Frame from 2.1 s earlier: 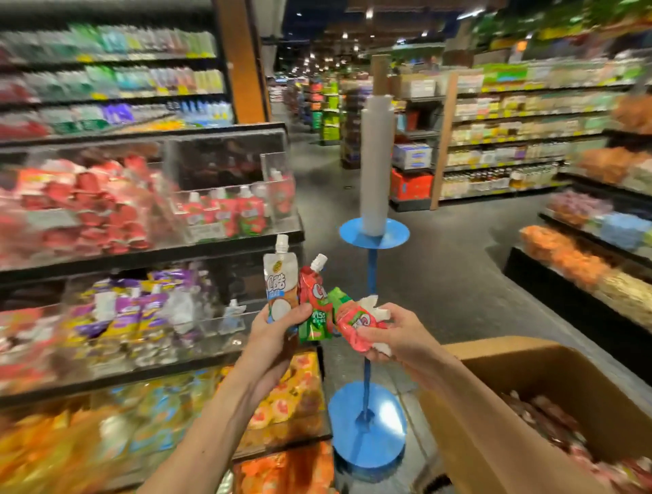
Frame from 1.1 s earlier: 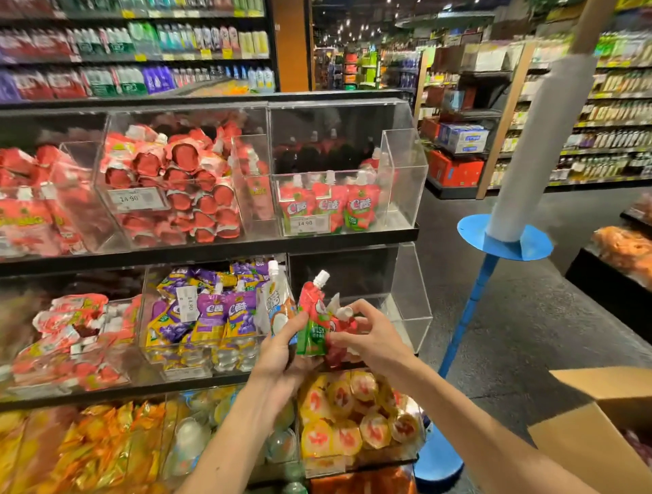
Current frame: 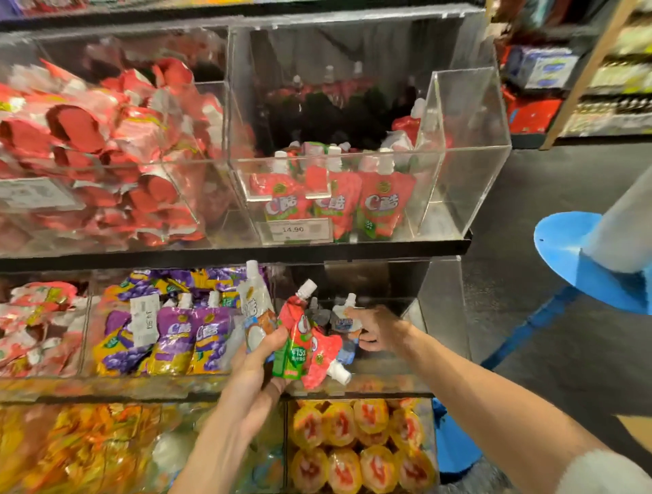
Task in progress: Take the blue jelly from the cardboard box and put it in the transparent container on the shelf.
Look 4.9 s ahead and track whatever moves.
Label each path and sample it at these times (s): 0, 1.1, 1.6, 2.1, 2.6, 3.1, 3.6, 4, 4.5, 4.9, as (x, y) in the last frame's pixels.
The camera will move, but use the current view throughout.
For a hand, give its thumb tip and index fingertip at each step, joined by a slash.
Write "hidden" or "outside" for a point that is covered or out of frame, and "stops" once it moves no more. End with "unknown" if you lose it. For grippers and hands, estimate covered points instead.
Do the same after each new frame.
blue and white jelly pouch: (257, 309) (328, 299) (364, 301) (390, 335) (371, 339) (372, 337) (370, 327) (369, 319) stops
red and green jelly pouch: (293, 337) (348, 348) (371, 355) (328, 349) (310, 345) (318, 329) (313, 306) (240, 319) (284, 241) (259, 66)
red and green jelly pouch: (320, 358) (366, 372) (375, 386) (334, 381) (322, 376) (335, 357) (343, 328) (331, 293) (343, 251) (395, 57)
left hand: (289, 336)/(288, 325) (356, 342)/(348, 322) (383, 350)/(370, 324) (334, 342)/(328, 317) (314, 337)/(309, 317) (321, 320)/(315, 309) (296, 297)/(336, 304) (252, 294)/(286, 302) (258, 198)/(301, 222) (271, 72)/(217, 20)
right hand: (343, 309)/(348, 315) (344, 269)/(342, 298) (381, 295)/(377, 300) (390, 309)/(397, 299) (363, 348)/(369, 327) (357, 328)/(362, 323) (320, 349)/(330, 325) (342, 317)/(297, 294) (276, 284)/(289, 264) (350, 101)/(392, 87)

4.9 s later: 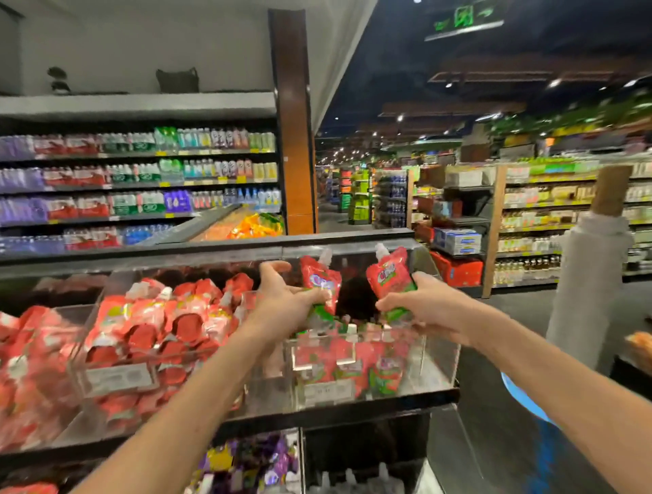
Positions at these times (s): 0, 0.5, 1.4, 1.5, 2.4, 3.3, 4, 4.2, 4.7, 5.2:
red and green jelly pouch: (320, 290) (333, 290) (318, 312) (319, 311) hidden hidden hidden hidden hidden hidden
red and green jelly pouch: (392, 284) (372, 285) (334, 301) (334, 304) hidden hidden hidden hidden hidden hidden
left hand: (329, 294)/(296, 268) (329, 279)/(329, 273) (306, 311)/(314, 301) (305, 311)/(314, 303) outside unknown
right hand: (373, 308)/(391, 296) (373, 290)/(384, 273) (335, 318)/(333, 287) (333, 316)/(332, 293) outside unknown

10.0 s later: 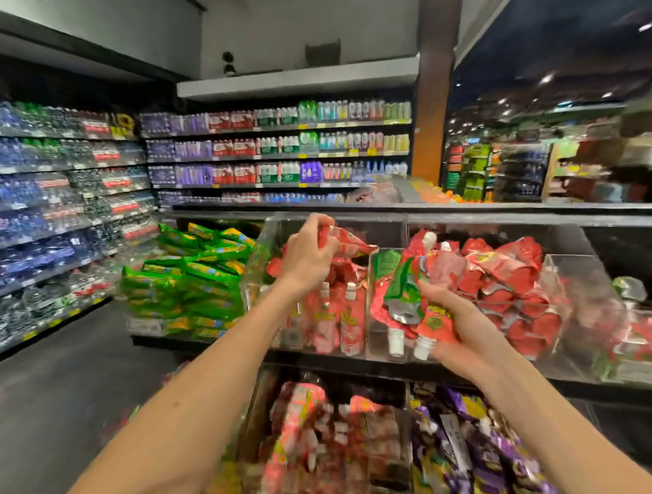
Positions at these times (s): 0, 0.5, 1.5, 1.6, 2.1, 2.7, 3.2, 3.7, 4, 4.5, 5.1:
pink cartoon jelly pouch: (439, 298) (426, 287) (375, 271) (363, 277) (340, 231) (359, 216) (387, 246) (387, 246) (387, 246) hidden hidden
red and green jelly pouch: (385, 291) (378, 282) (341, 326) (336, 332) (302, 335) (385, 305) (407, 308) (411, 306) (456, 335) outside outside
red and green jelly pouch: (406, 282) (397, 276) (340, 307) (330, 314) (316, 323) (403, 292) (425, 294) (433, 291) (492, 322) outside outside
left hand: (333, 235)/(333, 226) (363, 252)/(356, 230) (392, 275)/(402, 245) (377, 293)/(391, 266) (343, 214)/(341, 207) (365, 219)/(363, 204) (390, 246)/(393, 251) (388, 317)/(427, 263) (450, 343)/(468, 308) outside outside
right hand: (417, 285)/(402, 281) (404, 280)/(386, 274) (340, 305)/(350, 287) (327, 314)/(340, 294) (316, 334)/(326, 304) (405, 300)/(406, 290) (430, 306)/(431, 295) (437, 302)/(424, 298) (494, 335)/(476, 321) outside outside

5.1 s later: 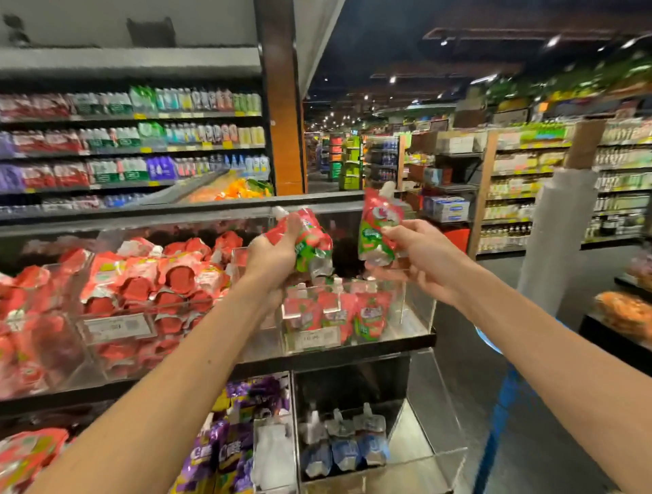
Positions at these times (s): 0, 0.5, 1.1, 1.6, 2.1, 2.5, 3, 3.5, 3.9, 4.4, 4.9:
red and green jelly pouch: (306, 242) (335, 235) (344, 252) (340, 269) (337, 276) hidden hidden hidden hidden hidden hidden
red and green jelly pouch: (379, 230) (370, 230) (365, 241) (365, 262) (360, 270) hidden hidden hidden hidden hidden hidden
left hand: (304, 208)/(298, 241) (356, 221)/(348, 230) (363, 238)/(352, 240) (344, 267)/(338, 262) (338, 258)/(339, 258) (408, 310)/(413, 311) outside outside outside outside outside
right hand: (381, 230)/(384, 229) (373, 222)/(376, 236) (363, 221)/(366, 222) (358, 258)/(371, 249) (362, 260)/(359, 254) (441, 358)/(446, 367) outside outside outside outside outside

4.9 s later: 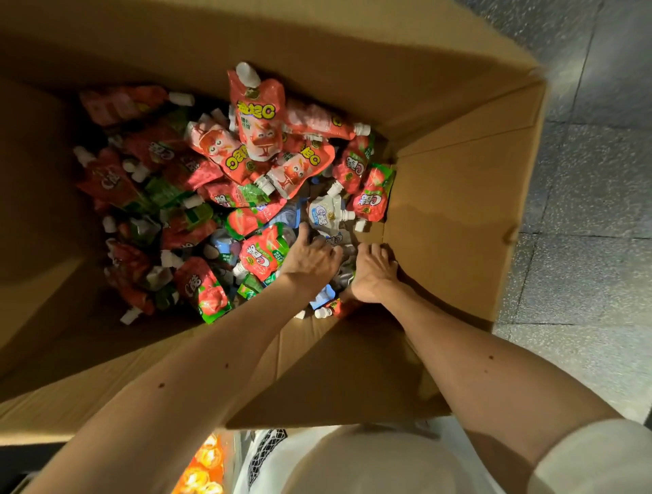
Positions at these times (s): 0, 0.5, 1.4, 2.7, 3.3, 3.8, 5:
bunch of blue and white jelly pouches: hidden (288, 229) (280, 249) hidden hidden hidden hidden
blue and white jelly pouch: hidden (338, 252) (326, 226) hidden hidden hidden hidden
red and green jelly pouch: hidden (356, 295) (322, 276) hidden hidden hidden hidden
left hand: (325, 257)/(329, 241) (278, 263)/(295, 241) (291, 263)/(288, 253) unknown
right hand: (355, 285)/(361, 252) (326, 287)/(341, 268) (310, 244)/(308, 248) unknown

